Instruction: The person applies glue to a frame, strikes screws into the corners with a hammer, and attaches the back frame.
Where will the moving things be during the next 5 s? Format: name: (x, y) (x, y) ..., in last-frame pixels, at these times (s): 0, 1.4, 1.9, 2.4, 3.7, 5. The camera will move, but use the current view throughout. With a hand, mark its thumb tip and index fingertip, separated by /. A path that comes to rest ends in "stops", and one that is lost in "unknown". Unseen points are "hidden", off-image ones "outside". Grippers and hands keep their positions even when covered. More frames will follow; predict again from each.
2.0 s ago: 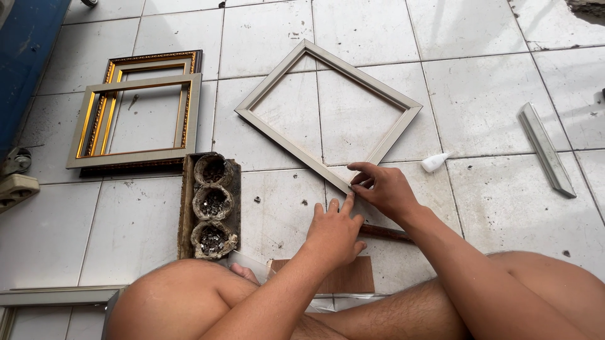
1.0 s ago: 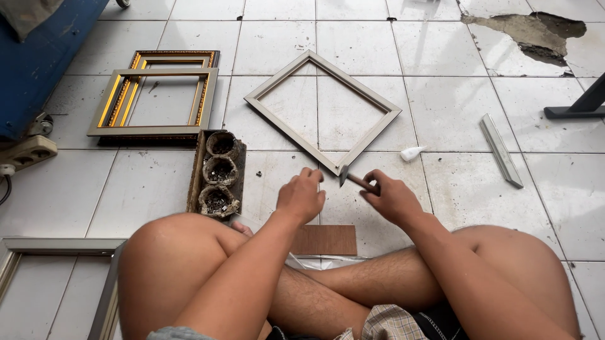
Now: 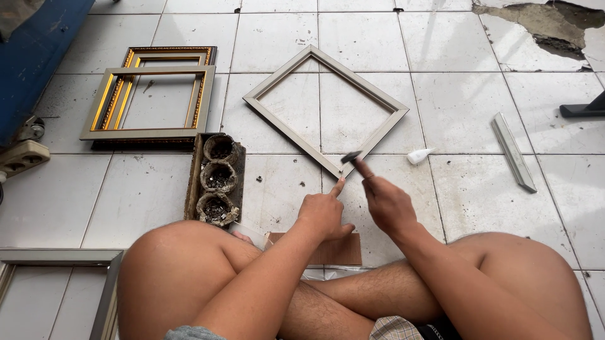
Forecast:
wooden-handled hammer: (364, 171) (360, 168) (356, 177) (355, 218) (345, 221) (351, 228)
small metal nail: hidden hidden hidden hidden (258, 182) (339, 181)
left hand: (350, 227)/(334, 213) (351, 228)/(334, 214) (348, 227)/(334, 217) (248, 176)/(253, 175) (257, 190)/(259, 188) (337, 185)/(338, 169)
right hand: (368, 182)/(360, 157) (361, 181)/(354, 152) (362, 187)/(357, 164) (346, 222)/(338, 208) (342, 225)/(332, 212) (343, 186)/(340, 177)

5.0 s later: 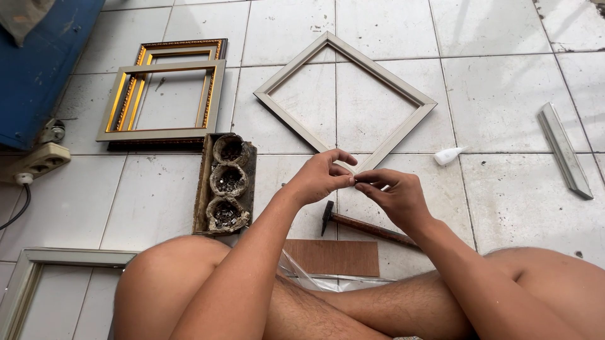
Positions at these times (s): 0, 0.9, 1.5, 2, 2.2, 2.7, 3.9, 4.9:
wooden-handled hammer: (367, 228) (367, 228) (367, 228) (367, 228) (367, 228) (367, 228) (387, 196) (387, 180)
small metal nail: (354, 179) (369, 166) (354, 176) stops
left hand: (354, 183)/(355, 166) (336, 194)/(340, 167) (339, 219)/(355, 189) (339, 221)/(355, 190) (339, 221)/(355, 189) (339, 221)/(356, 188) (364, 222)/(358, 207) (376, 228)/(352, 215)
right hand: (359, 184)/(356, 175) (370, 169)/(372, 164) (360, 176)/(358, 174) (358, 177)/(357, 175) (358, 177)/(357, 174) (368, 168)/(366, 160) (397, 206)/(397, 179) (396, 195)/(397, 163)

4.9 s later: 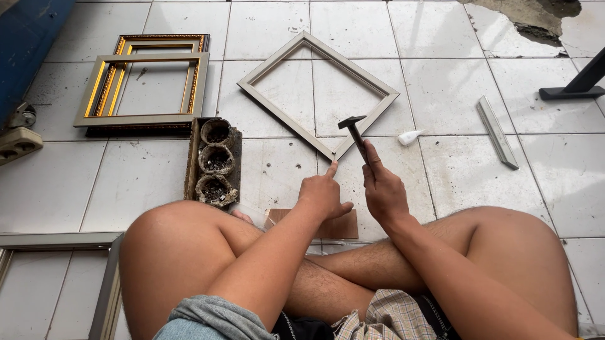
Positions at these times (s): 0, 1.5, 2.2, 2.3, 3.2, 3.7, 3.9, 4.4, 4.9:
wooden-handled hammer: (361, 147) (354, 161) (325, 203) (329, 226) stops
black and gold picture frame with pale back: (319, 94) (319, 94) (319, 94) (317, 98) (343, 98) (332, 100) (320, 109) (334, 134) (341, 133)
left hand: (352, 203)/(329, 195) (350, 206)/(326, 194) (319, 153)/(316, 153) (327, 166)/(326, 157) (273, 148)/(289, 137) (303, 137)/(282, 146) (294, 147)/(296, 149) (271, 146)/(277, 154) (235, 108)/(223, 105)
right hand: (368, 170)/(368, 141) (360, 179)/(357, 155) (333, 204)/(340, 202) (338, 190)/(339, 190) (381, 141)/(369, 147) (378, 151)/(352, 157) (337, 162)/(331, 181) (376, 152)/(359, 158) (372, 158)/(358, 162)

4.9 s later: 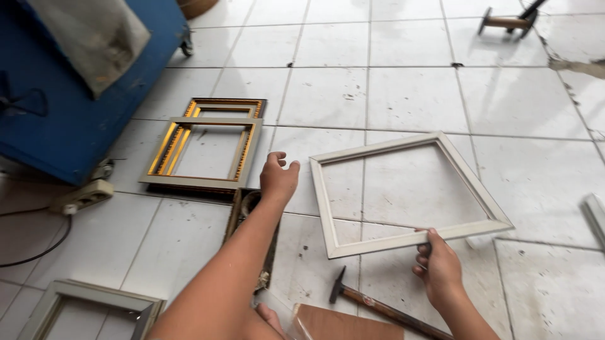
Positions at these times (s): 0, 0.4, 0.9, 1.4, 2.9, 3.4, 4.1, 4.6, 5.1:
black and gold picture frame with pale back: (399, 194) (418, 200) (413, 201) (410, 203) (406, 181) (403, 170) (405, 199) (406, 202) (409, 211)
gray inner frame with gold trim: (204, 152) (210, 151) (206, 150) (199, 120) (416, 181) (421, 192) (415, 222) (416, 222) (421, 231)
left hand: (295, 162)/(285, 157) (233, 175)/(207, 201) (230, 179)/(201, 199) (210, 138)/(211, 138) (362, 224)/(372, 206) (326, 208)/(339, 206) (328, 190)/(342, 215) (329, 193)/(342, 218) (325, 194)/(343, 226)
right hand: (432, 229)/(416, 230) (445, 235)/(433, 242) (438, 239)/(432, 267) (432, 242)/(427, 270) (433, 225)/(416, 214) (450, 227)/(445, 215) (507, 231)/(455, 244) (505, 231)/(455, 248) (503, 232)/(455, 254)

